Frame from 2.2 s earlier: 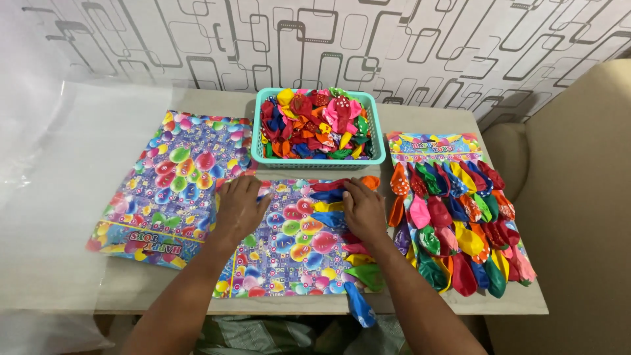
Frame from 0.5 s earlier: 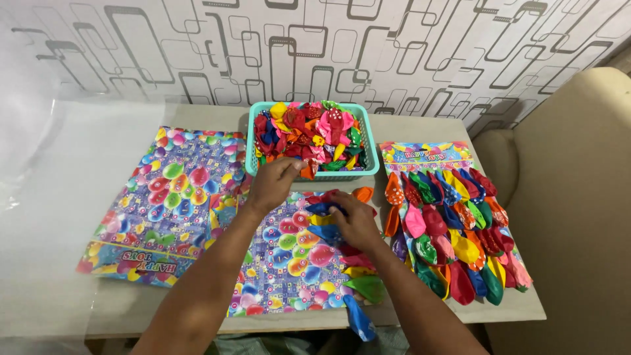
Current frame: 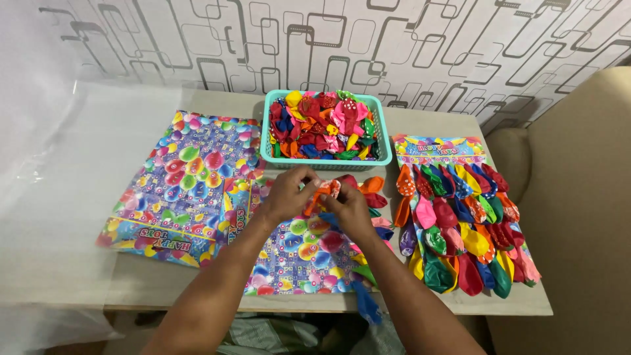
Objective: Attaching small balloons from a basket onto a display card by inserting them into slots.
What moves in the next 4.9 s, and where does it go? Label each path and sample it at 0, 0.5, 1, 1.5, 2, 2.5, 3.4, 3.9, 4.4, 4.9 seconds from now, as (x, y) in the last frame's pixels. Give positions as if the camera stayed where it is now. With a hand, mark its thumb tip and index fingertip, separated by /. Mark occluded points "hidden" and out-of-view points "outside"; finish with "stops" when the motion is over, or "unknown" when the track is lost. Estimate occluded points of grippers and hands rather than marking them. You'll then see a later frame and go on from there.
orange polka-dot balloon: (323, 192) (334, 205) (332, 225) (330, 233) (324, 226) hidden hidden hidden hidden hidden
left hand: (319, 182)/(318, 181) (315, 214)/(314, 208) (318, 229)/(323, 225) (318, 227)/(319, 224) (317, 225)/(318, 220) (299, 191)/(298, 176) (300, 185)/(298, 185) (300, 183)/(300, 184) (304, 186)/(300, 185) (305, 186)/(302, 185)
right hand: (318, 196)/(321, 190) (335, 210)/(338, 207) (320, 241)/(327, 214) (323, 236)/(323, 224) (322, 226)/(321, 225) (324, 226)/(326, 223) (318, 235)/(322, 231) (319, 236)/(320, 234) (323, 230)/(324, 229) (323, 231)/(326, 229)

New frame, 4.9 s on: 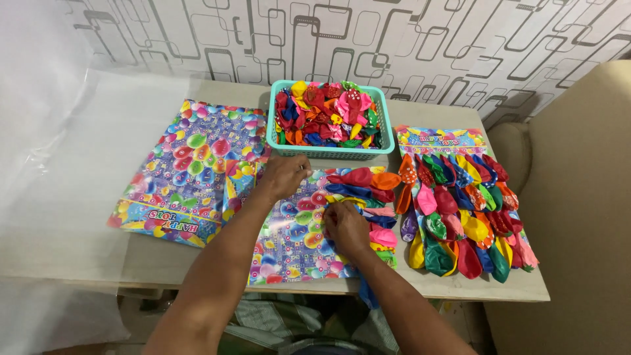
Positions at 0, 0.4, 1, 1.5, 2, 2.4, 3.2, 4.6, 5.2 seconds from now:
left hand: (309, 173)/(306, 172) (311, 172)/(308, 172) (310, 172)/(308, 173) (298, 174)/(297, 166) (245, 176)/(234, 169) (239, 183)/(236, 167) (247, 174)/(245, 161) (308, 216)/(300, 191) (308, 217)/(300, 192)
right hand: (326, 217)/(329, 215) (321, 220)/(322, 219) (320, 221)/(321, 220) (325, 216)/(325, 215) (325, 217)/(321, 216) (324, 217)/(320, 214) (324, 215)/(322, 213) (325, 220)/(333, 193) (338, 211)/(345, 181)

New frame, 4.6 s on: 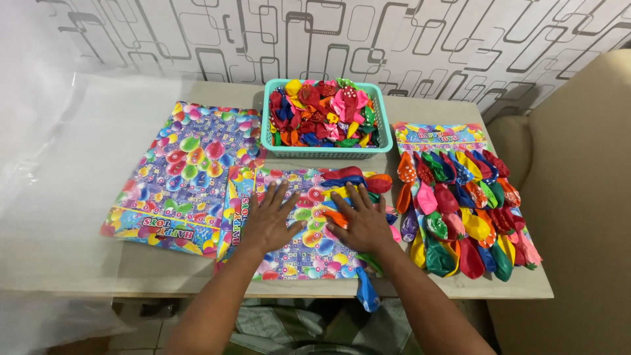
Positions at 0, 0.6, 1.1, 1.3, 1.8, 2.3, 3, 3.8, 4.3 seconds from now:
yellow balloon: (332, 117) (332, 117) (332, 117) (332, 117) (332, 117) (330, 122) (329, 193) (336, 214) (333, 213)
left hand: (306, 220)/(298, 194) (306, 221)/(298, 195) (307, 220)/(299, 195) (305, 206)/(295, 187) (349, 147)/(336, 131) (328, 129)/(327, 121) (331, 185)/(329, 170) (321, 213)/(324, 205) (320, 209)/(326, 207)
right hand: (325, 224)/(332, 195) (337, 213)/(344, 182) (333, 205)/(342, 177) (334, 205)/(341, 177) (334, 205)/(342, 178) (333, 206)/(341, 178) (320, 201)/(321, 197) (348, 212)/(352, 186) (332, 216)/(328, 204)

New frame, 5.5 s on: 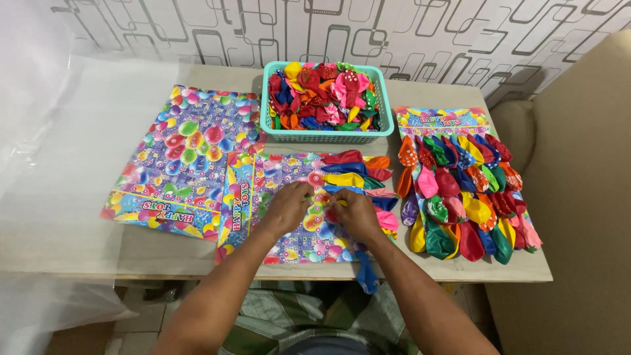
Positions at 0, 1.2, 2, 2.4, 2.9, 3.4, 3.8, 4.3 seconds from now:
yellow balloon: (336, 203) (330, 216) (331, 207) (335, 205) (335, 202) (338, 200) (337, 199) (326, 202)
left hand: (310, 204)/(312, 196) (290, 164)/(282, 156) (248, 142)/(243, 138) (252, 156)/(235, 130) (310, 259)/(324, 221) (299, 236)/(315, 219) (303, 236)/(322, 217) (303, 235)/(322, 216)
right hand: (331, 204)/(329, 201) (324, 218)/(326, 211) (326, 211)/(328, 206) (325, 207)/(328, 205) (327, 203)/(329, 201) (329, 201)/(331, 198) (330, 199)/(331, 195) (328, 207)/(327, 202)

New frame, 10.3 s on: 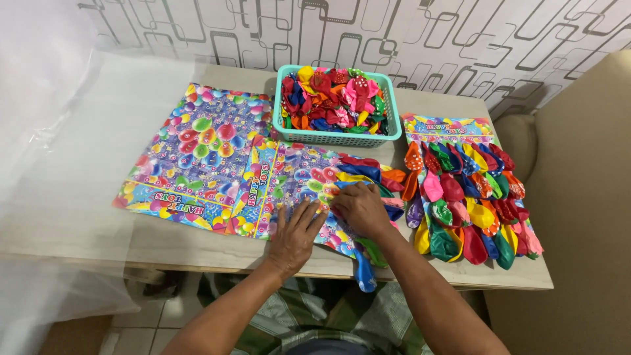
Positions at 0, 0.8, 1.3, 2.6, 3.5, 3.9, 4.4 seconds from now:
plain orange balloon: hidden (305, 121) (305, 121) (305, 121) (305, 125) (341, 177) (340, 197)
left hand: (309, 230)/(326, 213) (322, 253)/(323, 226) (324, 218)/(318, 192) (298, 144)/(286, 135) (303, 123)/(304, 118) (338, 175)/(339, 165) (334, 211)/(340, 181)
right hand: (335, 204)/(333, 203) (348, 202)/(349, 197) (338, 206)/(344, 181) (334, 202)/(342, 177) (339, 199)/(342, 177) (354, 163)/(332, 162) (351, 199)/(350, 192)

